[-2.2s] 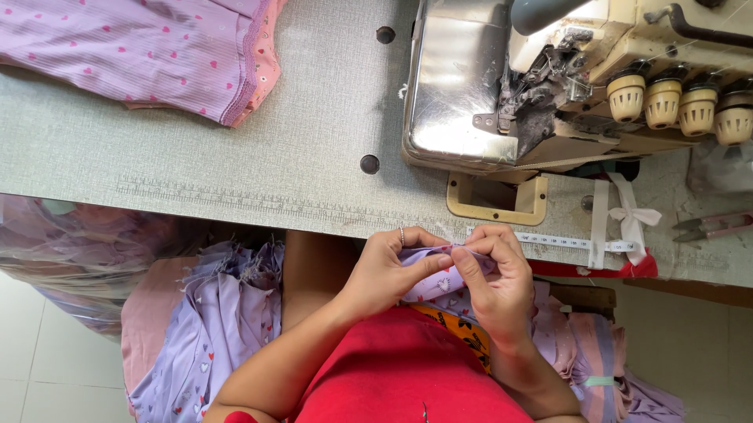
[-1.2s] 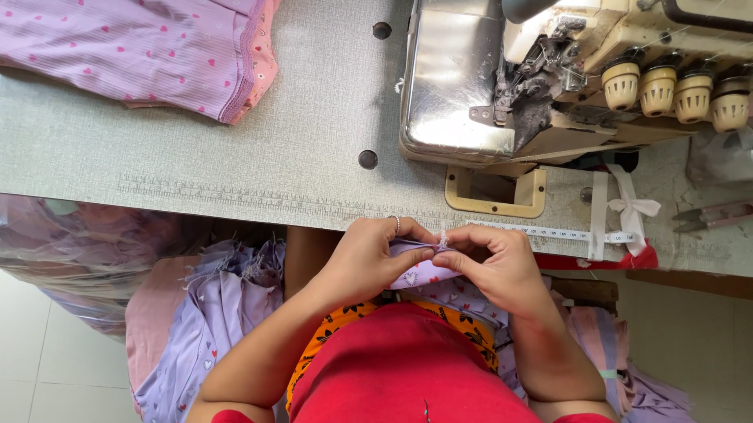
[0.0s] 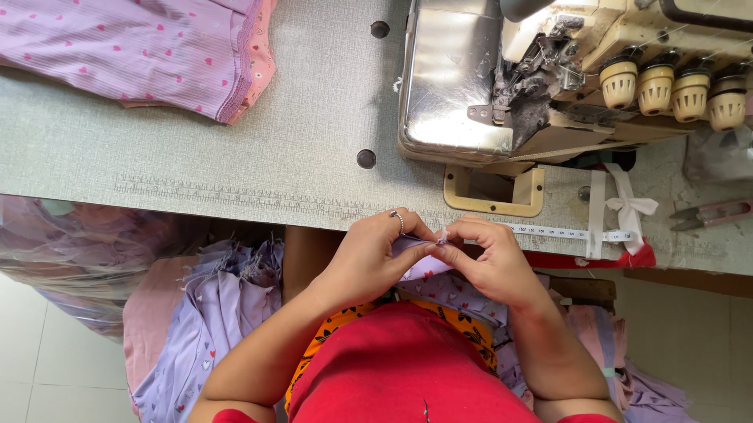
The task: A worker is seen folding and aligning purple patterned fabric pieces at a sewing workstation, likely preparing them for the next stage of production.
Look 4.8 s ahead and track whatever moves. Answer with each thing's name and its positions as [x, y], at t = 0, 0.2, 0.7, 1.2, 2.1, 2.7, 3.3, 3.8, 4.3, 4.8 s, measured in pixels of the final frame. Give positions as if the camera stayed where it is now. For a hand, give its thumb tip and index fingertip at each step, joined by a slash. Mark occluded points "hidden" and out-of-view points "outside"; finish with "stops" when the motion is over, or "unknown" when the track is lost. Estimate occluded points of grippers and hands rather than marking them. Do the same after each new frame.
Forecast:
narrow purple heart-print fabric band: [421, 260] [423, 248] [461, 236] [392, 226] [443, 303] [403, 303] [386, 304] [418, 266] [339, 369] [324, 291]
purple heart-print garment piece: [231, 323] [231, 323] [231, 323] [231, 323] [231, 323] [223, 355] [314, 329] [367, 236] [322, 290] [303, 244]
left hand: [433, 246]/[432, 241] [440, 259]/[427, 225] [433, 261]/[443, 279] [363, 234]/[358, 192] [389, 329]/[403, 306] [237, 290]/[236, 288] [325, 290]/[331, 287] [335, 207]/[317, 212] [334, 254]/[349, 248] [319, 254]/[334, 247]
right hand: [432, 246]/[434, 247] [436, 236]/[438, 230] [491, 186]/[483, 186] [437, 227]/[433, 225] [433, 307]/[476, 292] [410, 306]/[406, 303] [373, 311]/[367, 302] [417, 256]/[400, 253] [343, 363]/[335, 370] [355, 282]/[328, 277]

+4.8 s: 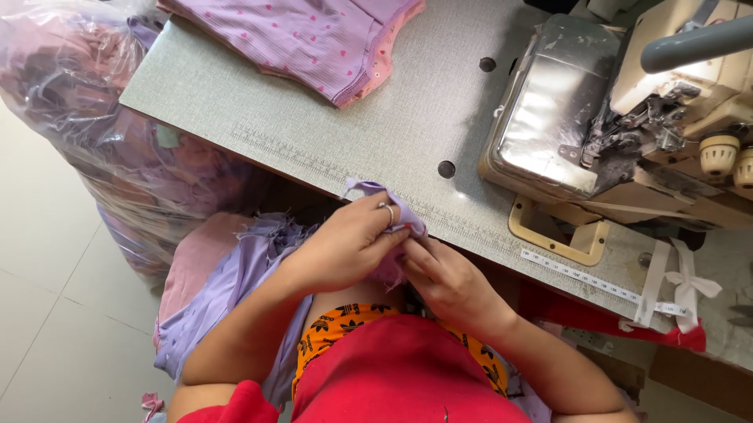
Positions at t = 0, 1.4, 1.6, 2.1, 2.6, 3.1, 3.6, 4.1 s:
narrow purple heart-print fabric band: [392, 268] [493, 256] [475, 256] [436, 232] [423, 231] [420, 216] [416, 202] [417, 197]
purple heart-print garment piece: [394, 217] [414, 149] [413, 145] [411, 147] [409, 140] [407, 130] [408, 124] [410, 118]
left hand: [407, 229]/[415, 229] [402, 170]/[388, 161] [427, 212]/[414, 175] [411, 224]/[428, 212] [430, 211]/[426, 215] [420, 207]/[420, 201] [415, 193]/[418, 193] [418, 181]/[409, 182]
right hand: [422, 267]/[398, 256] [499, 234]/[497, 234] [499, 243]/[489, 241] [455, 232]/[453, 239] [442, 236]/[444, 243] [437, 220]/[437, 227] [436, 204]/[434, 203] [436, 192]/[434, 192]

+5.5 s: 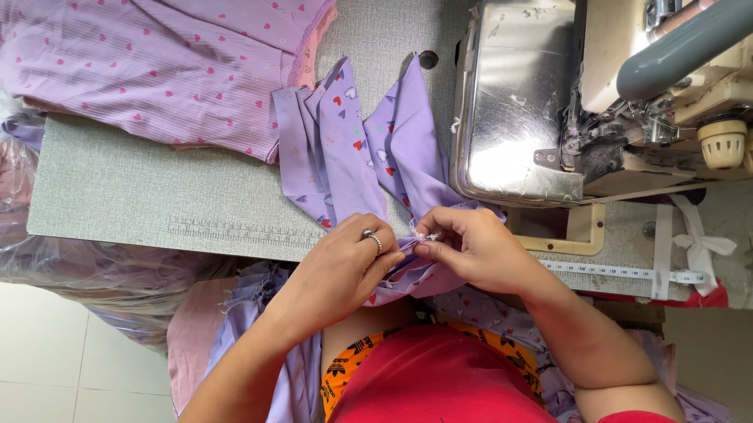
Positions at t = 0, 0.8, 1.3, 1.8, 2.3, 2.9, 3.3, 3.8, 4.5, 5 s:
narrow purple heart-print fabric band: [406, 258] [478, 250] [548, 196] [554, 195] [546, 170] [544, 172] [544, 172] [543, 175] [548, 183] [539, 193]
purple heart-print garment piece: [371, 174] [414, 177] [435, 183] [436, 176] [429, 157] [425, 151] [426, 151] [425, 154] [439, 165] [440, 161]
left hand: [398, 255]/[387, 261] [477, 244]/[454, 242] [553, 159]/[560, 145] [542, 168]/[556, 147] [558, 131]/[560, 123] [567, 121]/[556, 129] [569, 120]/[558, 129] [561, 115]/[555, 120] [534, 172]/[524, 176] [559, 148]/[540, 161]
right hand: [418, 246]/[420, 241] [506, 257]/[513, 249] [571, 205]/[585, 196] [575, 199]/[598, 196] [576, 180]/[605, 169] [572, 177]/[604, 166] [572, 178]/[601, 170] [574, 177]/[600, 172] [505, 222]/[540, 187] [499, 257]/[499, 249]

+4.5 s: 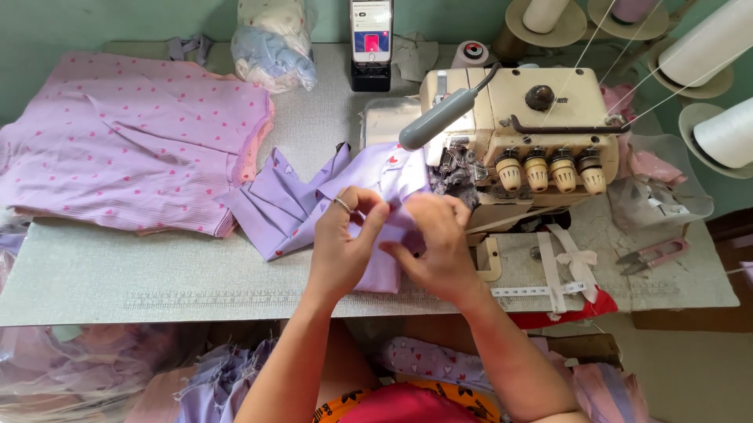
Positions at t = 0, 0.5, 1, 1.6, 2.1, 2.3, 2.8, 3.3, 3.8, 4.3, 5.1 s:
narrow purple heart-print fabric band: [400, 211] [404, 222] [390, 218] [412, 230] [403, 220] [394, 211] [389, 188] [390, 182] [413, 225] [425, 230] [432, 242]
purple heart-print garment piece: [324, 209] [329, 208] [333, 218] [331, 213] [330, 210] [325, 211] [322, 211] [322, 210] [332, 210] [343, 214] [349, 215]
left hand: [385, 204]/[382, 208] [416, 191]/[415, 204] [394, 161]/[402, 162] [412, 203]/[424, 197] [389, 191]/[414, 179] [377, 189]/[404, 172] [389, 193]/[389, 147] [392, 184]/[395, 141] [405, 208]/[431, 194] [423, 235]/[450, 222] [434, 253]/[441, 259]
right hand: [379, 244]/[397, 216] [373, 268]/[371, 262] [386, 267]/[390, 261] [404, 279]/[415, 272] [406, 257]/[421, 254] [404, 252]/[414, 237] [408, 230]/[437, 179] [414, 217]/[422, 187] [414, 267]/[426, 258] [419, 266]/[428, 265] [427, 304]/[438, 292]

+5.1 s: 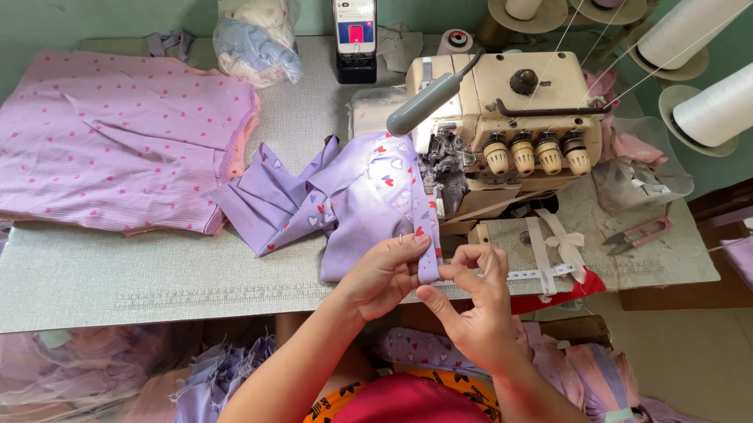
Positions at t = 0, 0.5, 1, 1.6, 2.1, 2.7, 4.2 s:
narrow purple heart-print fabric band: [425, 229] [416, 223] [411, 221] [414, 227] [417, 226] [426, 224] [429, 243]
purple heart-print garment piece: [341, 206] [339, 203] [340, 201] [337, 203] [337, 202] [340, 207] [350, 229]
left hand: [428, 240]/[434, 247] [421, 203]/[415, 210] [431, 213]/[426, 209] [414, 236]/[420, 239] [396, 215]/[398, 220] [397, 295]/[396, 295] [423, 322]/[420, 325]
right hand: [422, 290]/[433, 278] [399, 279]/[416, 278] [395, 279]/[416, 282] [405, 290]/[416, 284] [407, 290]/[428, 295] [416, 300]/[418, 263] [409, 341]/[412, 324]

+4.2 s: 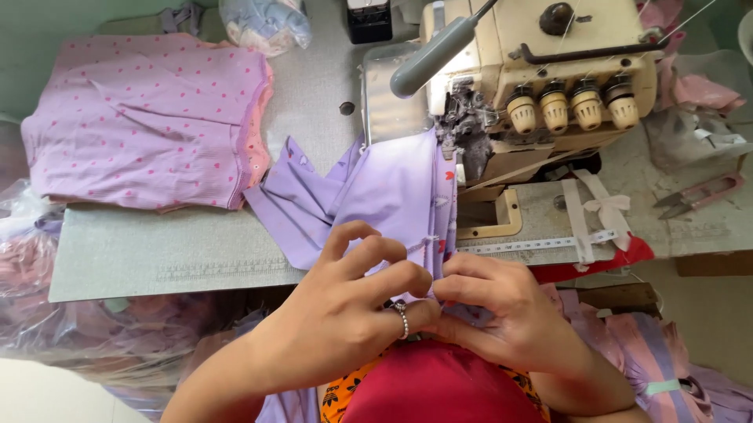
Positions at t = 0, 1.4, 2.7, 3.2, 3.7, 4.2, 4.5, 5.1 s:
narrow purple heart-print fabric band: [445, 217] [417, 208] [412, 213] [440, 191] [446, 180] stops
purple heart-print garment piece: [359, 206] [365, 194] [361, 194] [373, 200] [364, 195] [367, 194] [358, 181] [363, 189]
left hand: [435, 304]/[432, 306] [377, 279]/[374, 271] [369, 286]/[376, 274] [396, 204]/[390, 212] [417, 192]/[412, 189] [417, 179]/[411, 172] [419, 198]/[423, 197] [414, 189]/[405, 188]
right hand: [425, 320]/[428, 303] [437, 197]/[438, 198] [433, 190]/[434, 194] [449, 226]/[439, 225] [454, 223]/[447, 225] [456, 221]/[451, 225] [458, 222]/[449, 225] [460, 215]/[452, 217]

